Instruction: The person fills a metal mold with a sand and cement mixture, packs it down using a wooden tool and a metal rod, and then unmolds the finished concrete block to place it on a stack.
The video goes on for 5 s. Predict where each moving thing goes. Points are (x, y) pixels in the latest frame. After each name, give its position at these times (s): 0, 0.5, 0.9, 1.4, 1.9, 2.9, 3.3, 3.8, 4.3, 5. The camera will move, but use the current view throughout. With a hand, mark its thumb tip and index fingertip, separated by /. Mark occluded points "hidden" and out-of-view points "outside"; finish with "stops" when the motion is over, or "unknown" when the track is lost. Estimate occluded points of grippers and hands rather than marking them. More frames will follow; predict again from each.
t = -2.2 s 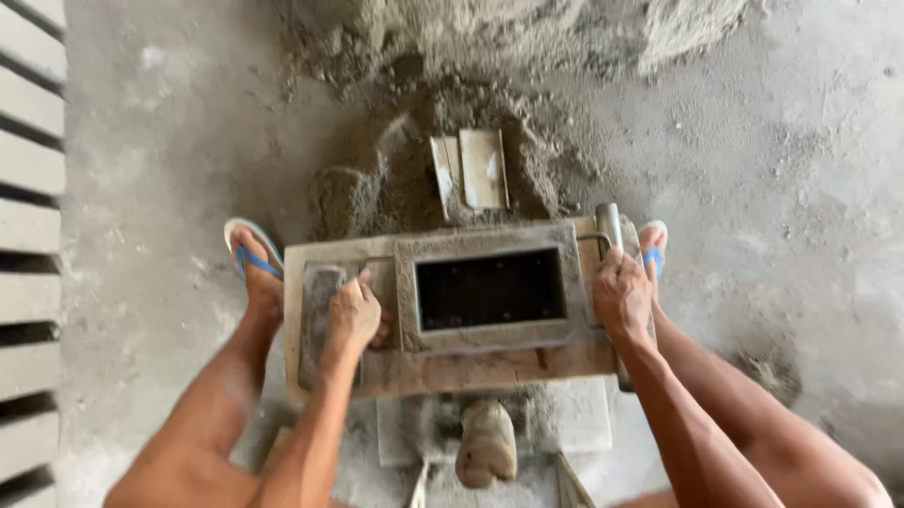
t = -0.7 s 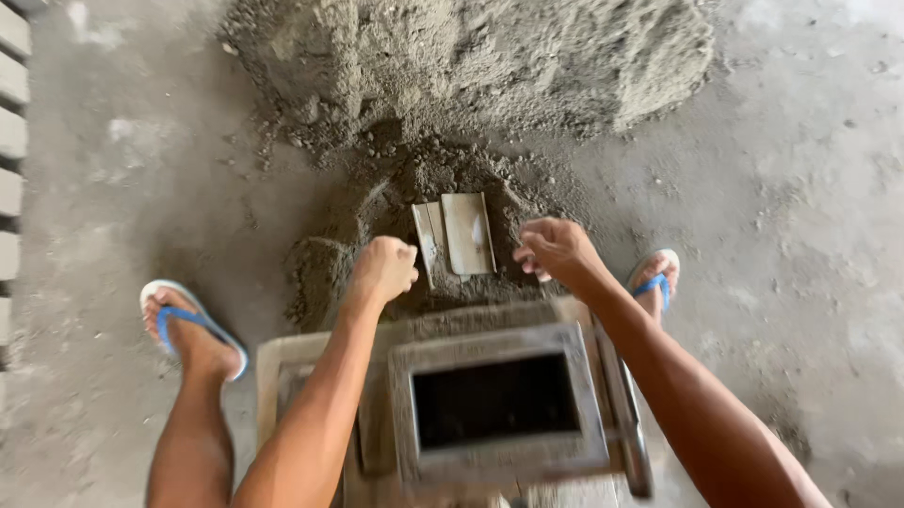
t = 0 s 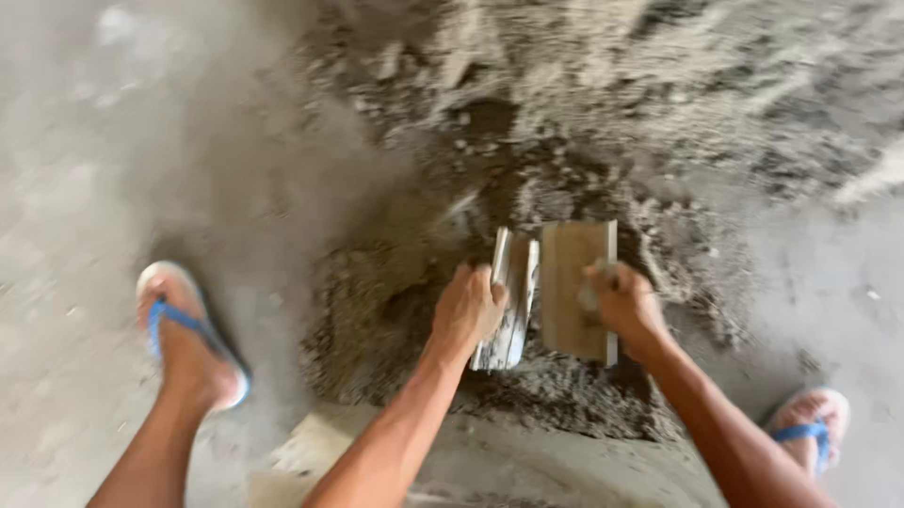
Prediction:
flat rectangular scraper plate: (506, 299) (252, 335) (374, 292) (189, 408) (429, 309) (482, 325) (501, 344) outside outside outside
flat rectangular scraper plate: (579, 289) (331, 240) (459, 265) (325, 266) (548, 318) (596, 338) (627, 352) outside outside outside
left hand: (500, 298)/(490, 294) (237, 351)/(223, 343) (207, 307)/(202, 298) (52, 307)/(76, 310) (415, 348)/(419, 326) (483, 353)/(474, 350) (502, 392)/(483, 357) outside outside outside
right hand: (583, 278)/(593, 299) (331, 260)/(323, 266) (459, 277)/(443, 286) (328, 280)/(320, 288) (550, 334)/(532, 332) (594, 349)/(585, 364) (625, 369)/(611, 372) outside/(804, 484) outside outside

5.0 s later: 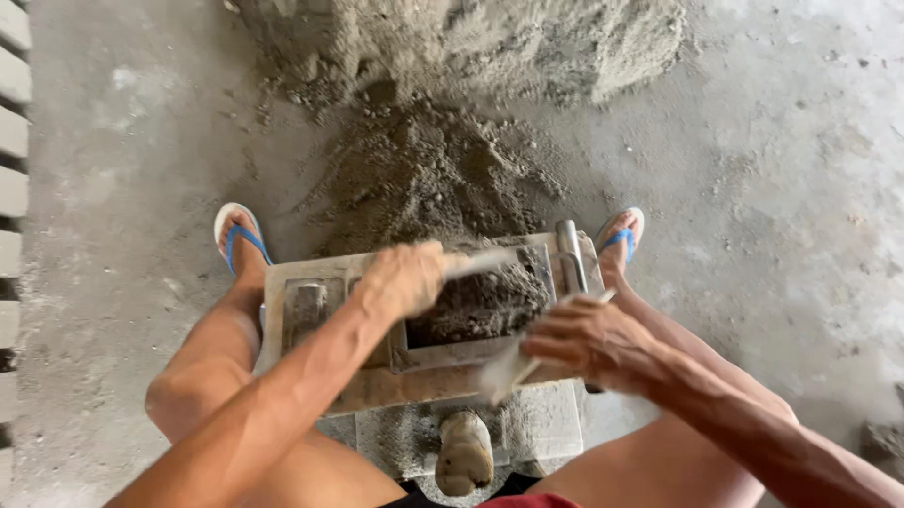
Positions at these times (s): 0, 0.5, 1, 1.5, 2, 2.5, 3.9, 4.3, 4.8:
flat rectangular scraper plate: (455, 267) (405, 186) (396, 203) (392, 197) (387, 214) (419, 269) (419, 289) (449, 261) (426, 171)
flat rectangular scraper plate: (544, 346) (509, 208) (447, 272) (491, 237) (472, 231) (473, 285) (535, 268) (526, 391) (519, 209)
left hand: (440, 283)/(459, 272) (396, 182)/(394, 180) (388, 191)/(385, 193) (388, 189)/(383, 185) (383, 235)/(374, 220) (415, 328)/(405, 309) (432, 336)/(414, 315) (424, 296)/(443, 272) (401, 176)/(411, 171)
right hand: (542, 370)/(534, 366) (511, 181)/(505, 181) (442, 232)/(440, 236) (479, 199)/(477, 199) (471, 222)/(464, 217) (506, 303)/(471, 304) (559, 314)/(539, 278) (565, 383)/(538, 383) (533, 191)/(528, 188)

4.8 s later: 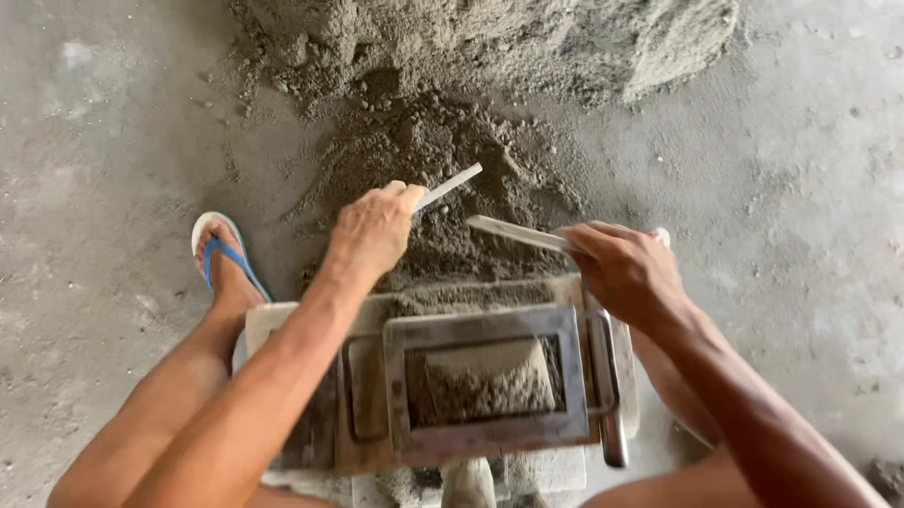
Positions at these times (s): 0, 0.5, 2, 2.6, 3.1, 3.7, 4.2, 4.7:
flat rectangular scraper plate: (431, 196) (444, 247) stops
flat rectangular scraper plate: (537, 237) (491, 238) stops
wooden tamper block with handle: hidden hidden outside (518, 446) (549, 415) (516, 431) (489, 412) (491, 410)
metal rod: (603, 374) (603, 374) (603, 374) (618, 356) (634, 437) (616, 445) (615, 476) (545, 472)
left hand: (402, 223)/(415, 215) (386, 286)/(383, 294) outside (559, 449)/(524, 384) (596, 428)/(562, 384) (554, 447)/(534, 374) (454, 452)/(442, 360) (451, 444)/(444, 358)
right hand: (568, 259)/(562, 252) (601, 314)/(615, 337) outside (609, 434)/(636, 410) (639, 462)/(633, 462) (632, 486)/(608, 479) outside (539, 458)/(524, 469)

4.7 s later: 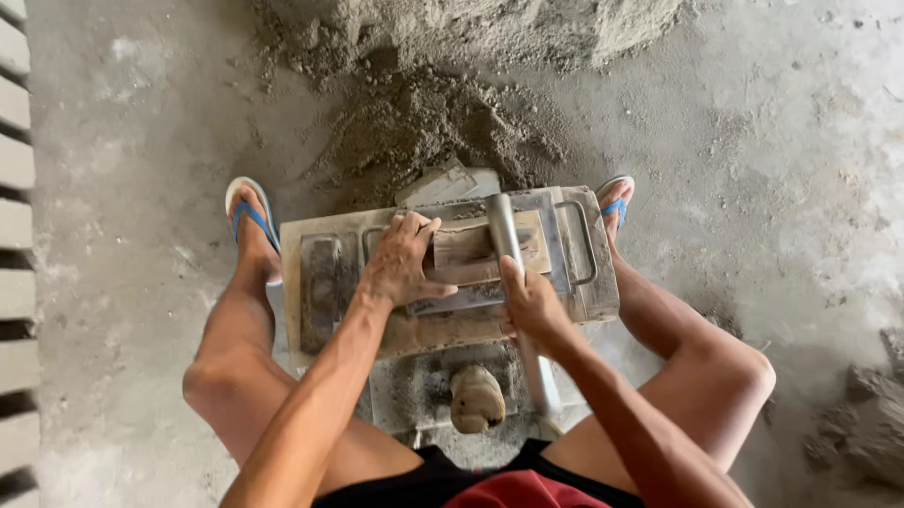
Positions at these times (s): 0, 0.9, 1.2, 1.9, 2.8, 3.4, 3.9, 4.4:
wooden tamper block with handle: (473, 251) (473, 253) (478, 253) (490, 242) (339, 250) (183, 498) (202, 451) (202, 451)
metal rod: (523, 310) (522, 308) (526, 285) (585, 302) (576, 277) stops
left hand: (446, 303)/(435, 231) (454, 305)/(434, 234) (447, 307)/(434, 236) (506, 285)/(485, 233) (377, 277)/(357, 228) (253, 476)/(211, 471) (420, 239)/(408, 205) (439, 288)/(436, 248)
right hand: (510, 268)/(503, 296) (509, 265)/(505, 301) (531, 275)/(517, 287) (586, 269)/(571, 305) (411, 268)/(381, 218) (224, 457)/(188, 445) (470, 288)/(458, 266) (468, 275)/(481, 231)

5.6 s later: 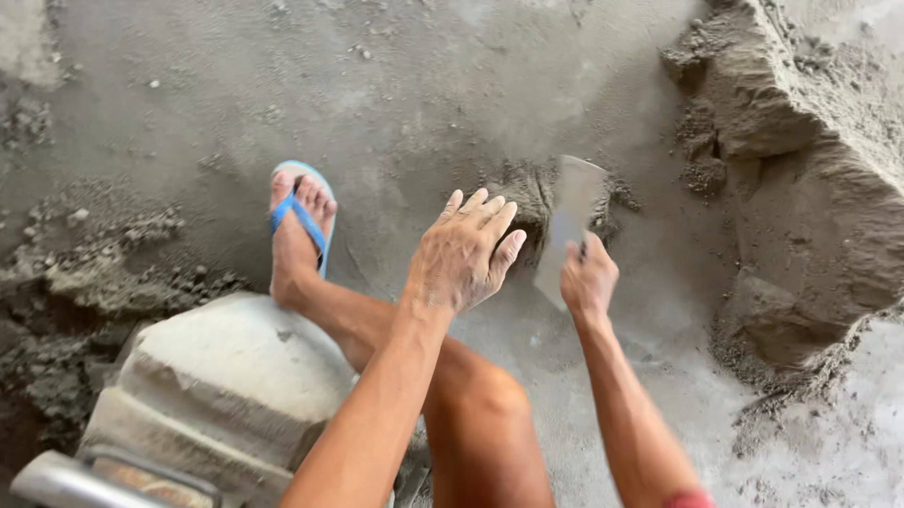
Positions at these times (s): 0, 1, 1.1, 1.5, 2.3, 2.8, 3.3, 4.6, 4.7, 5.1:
rectangular steel trowel: (571, 230) (589, 222) (534, 235) outside outside outside outside outside outside outside
left hand: (527, 244)/(516, 212) (383, 297)/(386, 248) (262, 381)/(278, 308) outside outside outside outside outside outside outside
right hand: (571, 258)/(574, 253) (570, 264)/(585, 252) (525, 290)/(541, 279) outside outside outside outside outside outside outside

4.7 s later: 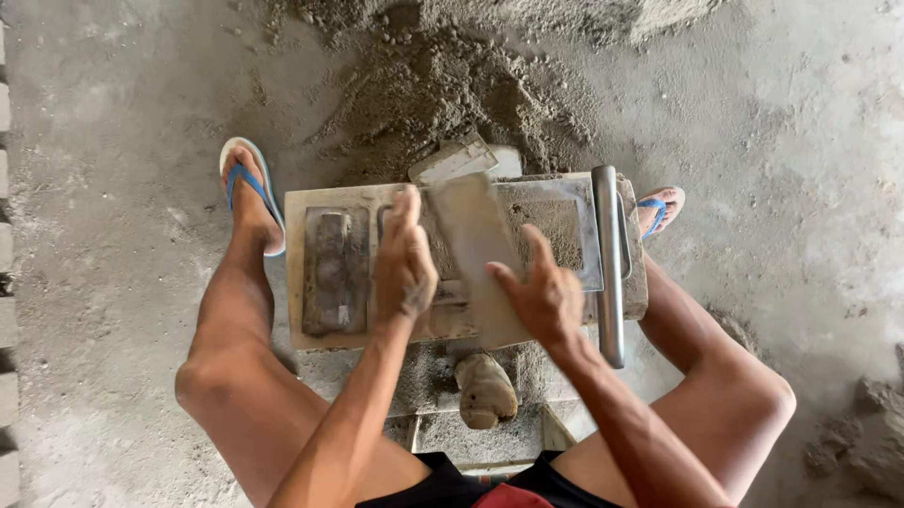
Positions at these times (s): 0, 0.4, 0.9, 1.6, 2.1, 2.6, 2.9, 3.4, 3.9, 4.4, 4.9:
rectangular steel trowel: (483, 260) (590, 247) (626, 214) (634, 276) (667, 203) (827, 357) (813, 439) (798, 365) (741, 350) (755, 368) (842, 381)
left hand: (414, 236)/(413, 197) (465, 237)/(463, 200) (467, 232)/(458, 197) (649, 256)/(658, 223) (555, 153)/(591, 143) (888, 329)/(851, 323) (838, 335)/(800, 327) (785, 296)/(750, 290) (789, 291)/(751, 286) (815, 319)/(779, 311) (669, 268)/(677, 257)
right hand: (487, 276)/(519, 236) (602, 264)/(634, 234) (614, 241)/(631, 240) (612, 313)/(622, 289) (657, 254)/(669, 229) (800, 385)/(815, 384) (790, 448)/(805, 441) (767, 383)/(775, 369) (725, 371)/(715, 346) (730, 390)/(754, 381) (713, 288)/(722, 254)

